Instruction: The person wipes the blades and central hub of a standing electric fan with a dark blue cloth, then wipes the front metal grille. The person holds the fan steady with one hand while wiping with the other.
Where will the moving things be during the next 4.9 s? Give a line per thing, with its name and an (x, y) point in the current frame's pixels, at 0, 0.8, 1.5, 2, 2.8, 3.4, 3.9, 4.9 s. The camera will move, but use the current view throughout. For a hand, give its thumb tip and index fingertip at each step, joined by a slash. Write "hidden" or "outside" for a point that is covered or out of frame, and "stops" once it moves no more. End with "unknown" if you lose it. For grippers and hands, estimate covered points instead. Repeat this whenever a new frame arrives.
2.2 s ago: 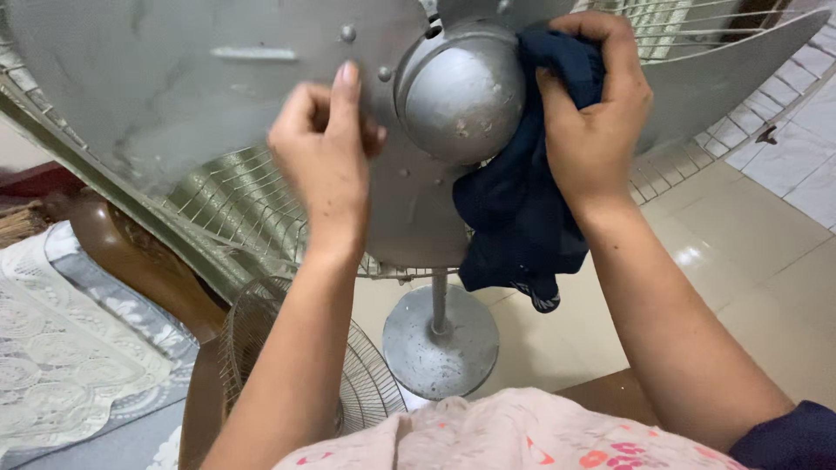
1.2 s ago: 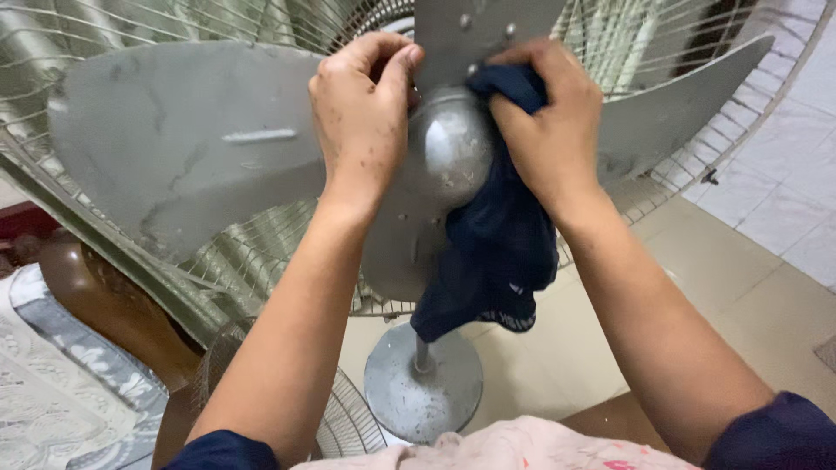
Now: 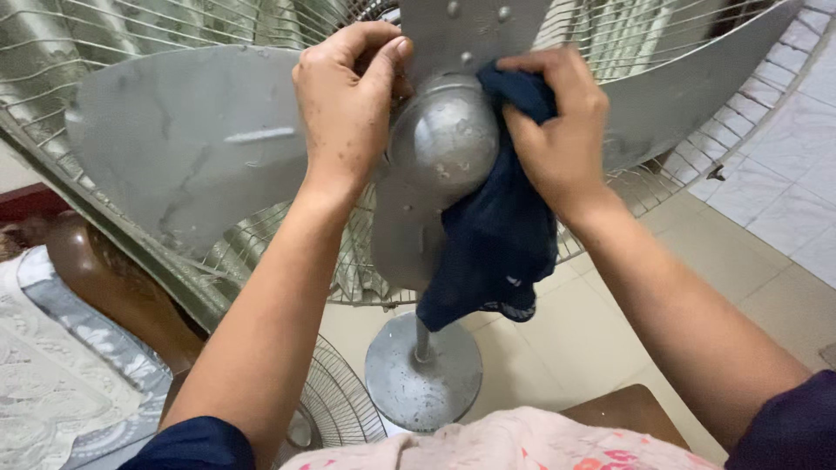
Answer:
dark blue cloth: (499, 222) (513, 216) (505, 244) (495, 171) (492, 235) (464, 181) (472, 234) (411, 257)
grey metal standing fan: (444, 138) (443, 136) (450, 129) (438, 125) (450, 122) (452, 125) (460, 128) (462, 136)
left hand: (401, 38)/(406, 37) (403, 32)/(401, 30) (392, 46)/(395, 60) (385, 70)/(380, 73) (377, 74)/(375, 75) (376, 76)/(379, 78) (386, 69)/(387, 69) (387, 73)/(385, 68)
right hand: (513, 101)/(504, 71) (510, 85)/(530, 58) (533, 169)/(557, 151) (432, 165)/(433, 116) (475, 185)/(480, 168) (428, 183)/(451, 123) (498, 192)/(486, 174) (391, 214)/(401, 158)

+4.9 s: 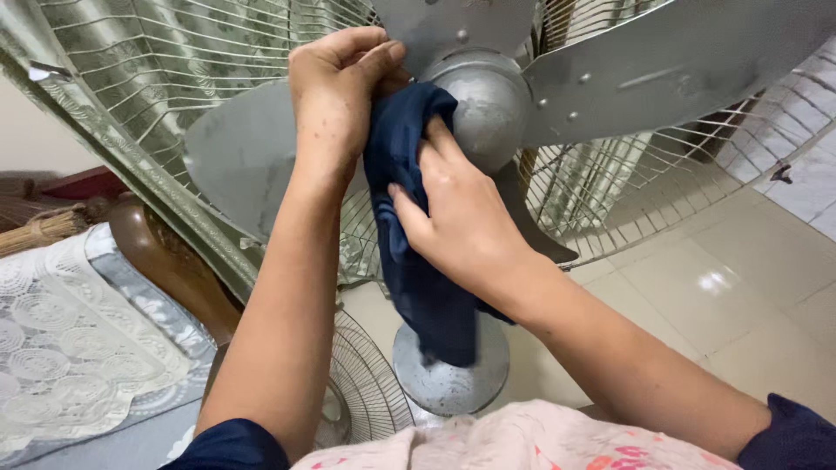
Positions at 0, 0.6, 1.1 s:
dark blue cloth: (415, 235) (479, 271) (576, 234)
left hand: (395, 45)/(393, 40) (394, 53)/(395, 46) (418, 120)/(421, 160)
right hand: (396, 192)/(407, 134) (485, 228)/(487, 199) (593, 187)/(591, 175)

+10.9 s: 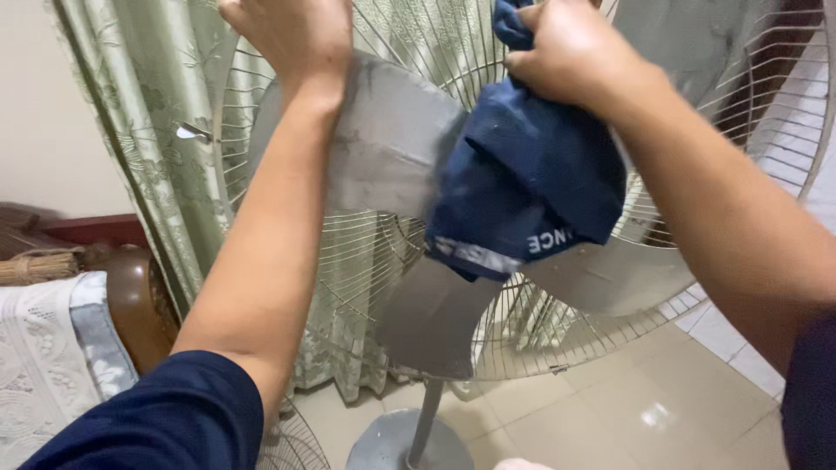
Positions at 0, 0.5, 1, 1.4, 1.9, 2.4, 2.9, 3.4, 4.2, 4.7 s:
dark blue cloth: (522, 170) (525, 182) (527, 195) (495, 156) (509, 194) (508, 150) (528, 193) (514, 175) (510, 190) (471, 172)
grey metal standing fan: hidden hidden (531, 234) (520, 232) (521, 227) (529, 227) (538, 217) (540, 212) (551, 217) (549, 215)

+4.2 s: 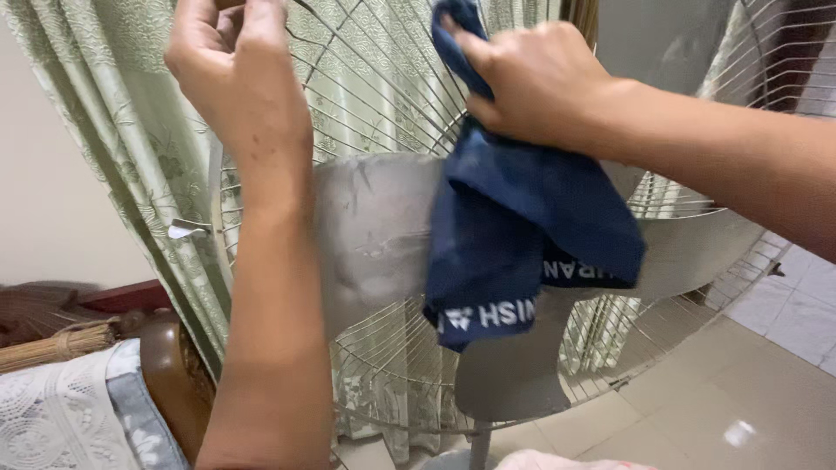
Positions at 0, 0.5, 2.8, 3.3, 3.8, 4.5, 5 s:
dark blue cloth: (522, 215) (478, 203) (509, 286) (461, 219) (492, 249) (448, 240) (444, 256)
left hand: outside/(272, 3) outside/(274, 43) (219, 58)/(231, 89) (220, 87)/(226, 83) (209, 94)/(213, 85) (199, 108)/(210, 93) (212, 112)/(226, 96)
right hand: (475, 99)/(460, 33) (414, 59)/(424, 12) (461, 175)/(450, 130) (393, 104)/(385, 65) (435, 145)/(389, 99) (412, 120)/(371, 93) (379, 131)/(333, 98)

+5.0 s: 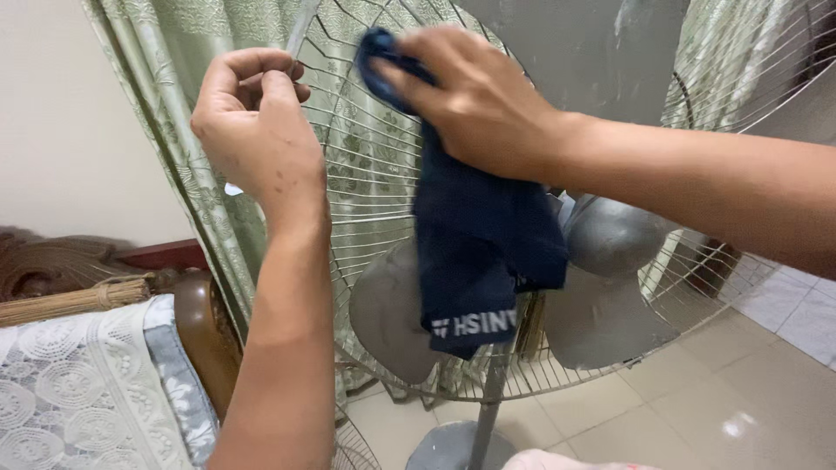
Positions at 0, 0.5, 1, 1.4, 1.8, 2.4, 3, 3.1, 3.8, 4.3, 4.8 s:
dark blue cloth: (481, 228) (457, 248) (502, 321) (563, 363) (593, 352) (751, 360) (778, 372) (765, 372) (753, 439) outside outside
grey metal standing fan: (607, 232) (584, 238) (607, 214) (597, 204) (572, 217) (528, 221) (508, 223) (499, 221) (506, 223) (532, 256) (528, 269)
left hand: (274, 73)/(288, 58) (262, 79)/(272, 62) (282, 57)/(255, 39) (319, 104)/(262, 102) (393, 168)/(344, 144) (593, 261)/(518, 232) (585, 279)/(505, 251) (571, 268)/(491, 242) (537, 263)/(459, 248) (690, 295)/(647, 262) (669, 310)/(652, 272)
right hand: (427, 102)/(387, 65) (433, 136)/(412, 91) (485, 231)/(435, 196) (558, 249)/(530, 210) (599, 278)/(583, 246) (803, 298)/outside (803, 281)/(825, 244) (793, 287)/(825, 247) (750, 363)/(799, 292) (694, 421)/(685, 359) (637, 409)/(630, 355)

